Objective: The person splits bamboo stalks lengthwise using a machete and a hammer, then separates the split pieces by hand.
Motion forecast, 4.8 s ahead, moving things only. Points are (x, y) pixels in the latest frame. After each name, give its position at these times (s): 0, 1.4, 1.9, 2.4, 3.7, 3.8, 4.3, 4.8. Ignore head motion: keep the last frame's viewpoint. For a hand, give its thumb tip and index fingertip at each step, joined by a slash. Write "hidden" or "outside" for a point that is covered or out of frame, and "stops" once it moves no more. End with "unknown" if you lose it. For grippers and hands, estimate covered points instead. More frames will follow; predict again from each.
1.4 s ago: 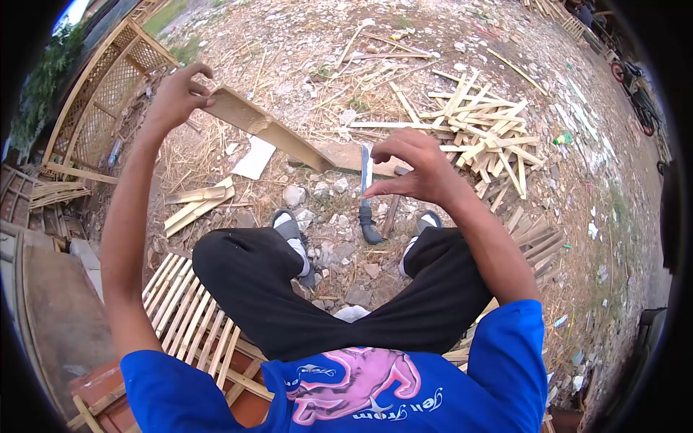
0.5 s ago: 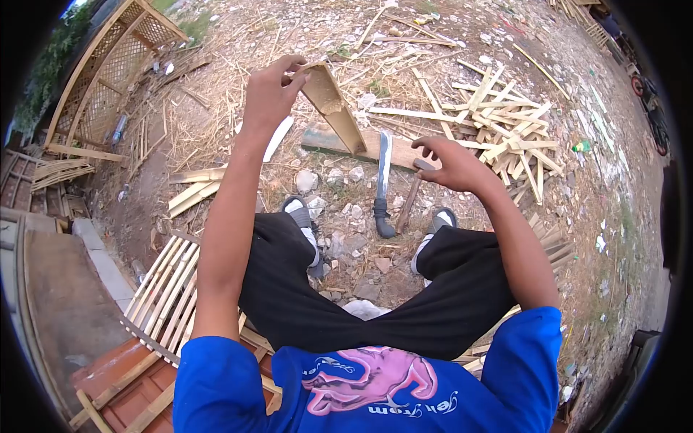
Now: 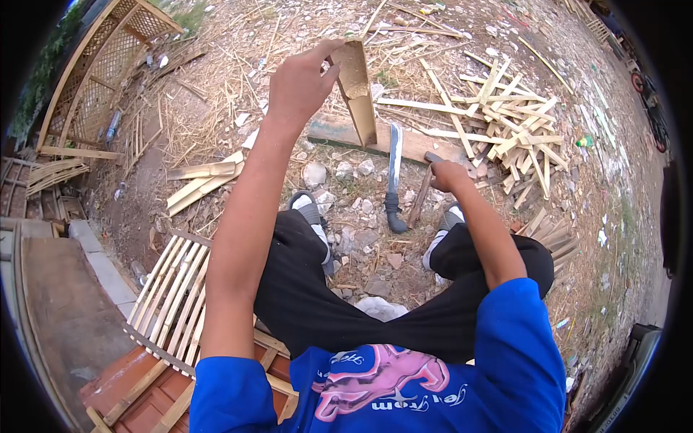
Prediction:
half-round bamboo stalk: (358, 95) (363, 93) (369, 93) (368, 94) (395, 78) (406, 78) (406, 90) (410, 85)
machete with black handle: (393, 179) (387, 63) (384, 76) (385, 80) (401, 71) (412, 69) (418, 83) (421, 76)
left hand: (337, 67)/(340, 43) (349, 63)/(340, 49) (355, 63)/(346, 47) (355, 64)/(346, 48) (405, 59)/(391, 53) (418, 60)/(404, 53) (406, 82)/(397, 75) (406, 87)/(394, 65)
right hand: (432, 184)/(436, 173) (398, 160)/(402, 133) (392, 159)/(394, 134) (390, 160)/(392, 136) (405, 158)/(413, 132) (415, 157)/(421, 129) (415, 154)/(426, 132) (413, 148)/(426, 131)

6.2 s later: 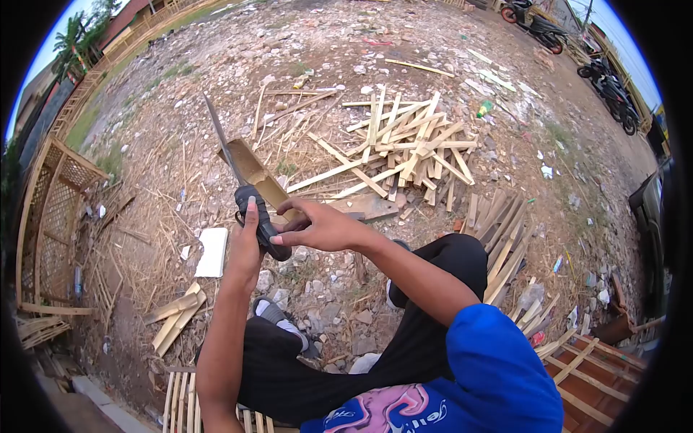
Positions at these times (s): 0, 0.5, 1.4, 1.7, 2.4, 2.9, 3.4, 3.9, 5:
half-round bamboo stalk: (258, 179) (260, 180) (255, 175) (246, 181) (235, 184) (235, 182) (234, 181) (238, 185) (240, 184)
hammer with wooden handle: (356, 247) (356, 247) (349, 232) (339, 181) (192, 163) (191, 162) (197, 153) (204, 160) (215, 159)
left hand: (248, 202)/(268, 212) (237, 202)/(252, 221) (235, 203)/(250, 223) (240, 202)/(252, 222) (237, 209)/(253, 229) (234, 205)/(252, 223) (235, 204)/(253, 223) stops
right hand: (278, 241)/(284, 208) (361, 255)/(373, 247) (350, 249)/(365, 244) (346, 196)/(350, 197) (277, 151)/(297, 148) (272, 146)/(289, 142) (279, 140)/(297, 135) (280, 149)/(297, 144) (289, 150)/(301, 149)

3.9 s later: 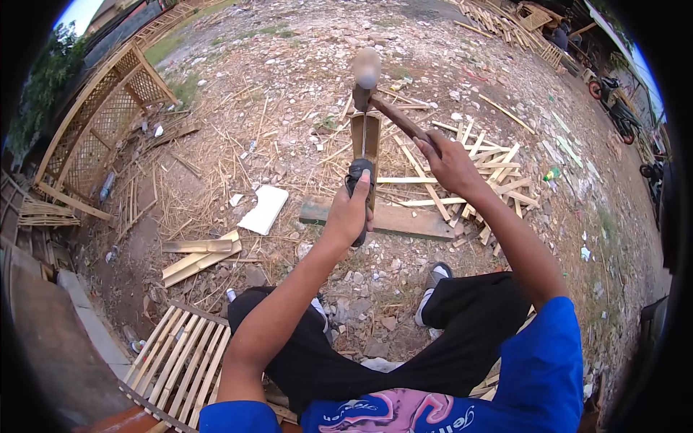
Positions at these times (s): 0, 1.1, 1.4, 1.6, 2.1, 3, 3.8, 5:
machete with black handle: (364, 156) (362, 156) (362, 157) (363, 157) (362, 160) (360, 160) (357, 165) (367, 175)
hammer with wooden handle: (401, 119) (401, 123) (401, 125) (399, 133) (392, 136) (420, 46) (422, 68) (410, 236)
left hand: (368, 173)/(368, 197) (366, 171)/(366, 197) (367, 174)/(366, 200) (367, 173)/(367, 198) (366, 174)/(364, 201) (363, 176)/(362, 203) (359, 180)/(359, 207) (370, 190)/(370, 213)
right hand: (417, 141)/(427, 143) (419, 145)/(424, 149) (422, 144)/(427, 145) (419, 155)/(424, 153) (414, 150)/(418, 151) (443, 74)/(442, 77) (432, 95)/(427, 100) (404, 249)/(408, 246)

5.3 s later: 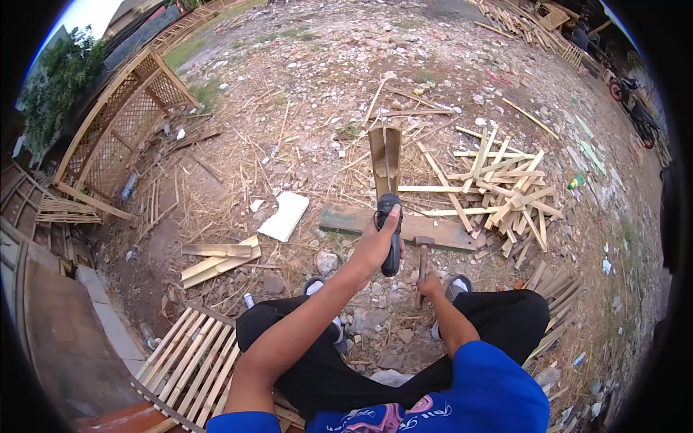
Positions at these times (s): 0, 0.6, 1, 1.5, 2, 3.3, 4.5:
half-round bamboo stalk: (387, 176) (391, 194) (390, 201) (390, 189) (393, 193) (409, 205) (395, 201)
machete with black handle: (389, 189) (402, 211) (391, 222) (388, 210) (393, 214) (401, 224) (400, 211)
hammer with wooden handle: (422, 268) (436, 276) stops
left hand: (396, 206)/(397, 227) (376, 224)/(373, 225) (389, 167)/(371, 159) (384, 154)/(373, 145) (387, 158)/(381, 147) (410, 168)/(395, 167) (391, 182)/(374, 176)
right hand: (418, 278)/(427, 278) (393, 232)/(402, 230) (383, 262)/(394, 244) (388, 249)/(391, 235) (397, 255)/(396, 242) (395, 256)/(408, 243) (416, 262)/(417, 252)

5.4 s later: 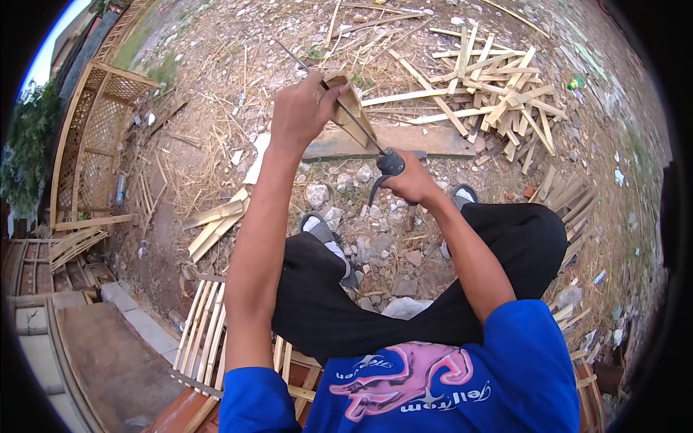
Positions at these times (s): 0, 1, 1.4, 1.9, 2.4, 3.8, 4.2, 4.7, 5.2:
half-round bamboo stalk: (351, 113) (346, 113) (346, 117) (347, 114) (367, 111) (351, 117) (350, 114) (356, 118) (350, 110)
machete with black handle: (358, 124) (351, 124) (357, 124) (350, 129) (362, 128) (360, 130) (354, 126) (356, 122) (350, 113)
left hand: (344, 88)/(319, 92) (334, 85)/(313, 88) (336, 94)/(314, 94) (337, 85)/(314, 94) (369, 82)/(342, 90) (343, 92)/(325, 84) (344, 86)/(324, 85) (356, 96)/(342, 85) (349, 85)/(336, 75)
right hand: (380, 182)/(382, 168) (373, 179)/(372, 166) (397, 178)/(393, 170) (369, 180)/(373, 165) (360, 176)/(370, 170) (377, 179)/(377, 163) (363, 181)/(372, 160) (351, 100)/(358, 72) (343, 163)/(359, 149)

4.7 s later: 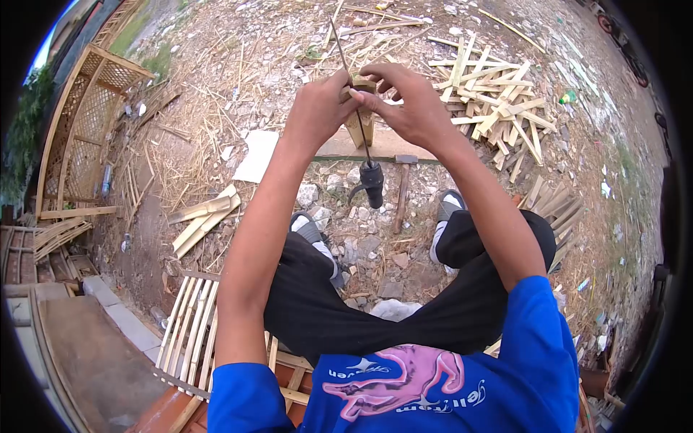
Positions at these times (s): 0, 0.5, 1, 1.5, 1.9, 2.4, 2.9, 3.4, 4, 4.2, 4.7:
half-round bamboo stalk: (361, 117) (353, 109) (353, 108) (355, 103) (351, 103) (340, 102) (332, 100) (356, 109) (362, 97) (369, 99) (403, 105)
machete with black handle: (360, 121) (351, 112) (356, 112) (359, 108) (358, 120) (360, 140) (385, 211) (372, 217) stops
left hand: (362, 96)/(348, 84) (355, 85)/(342, 74) (342, 91)/(328, 87) (335, 98)/(329, 87) (343, 86)/(324, 86) (325, 81)/(310, 79) (316, 76)/(303, 73) (359, 101)/(362, 81) (377, 93)/(381, 91) (378, 94)/(383, 100) (418, 111)/(415, 110)
right hand: (359, 99)/(367, 72) (341, 161)/(357, 149) (358, 157)/(362, 157) (363, 164)/(361, 161) (358, 159)/(367, 161) (362, 189)/(371, 189) (383, 228)/(397, 228) (338, 48)/(343, 67) (349, 34)/(352, 56) (355, 38)/(361, 61) (398, 36)/(398, 56)

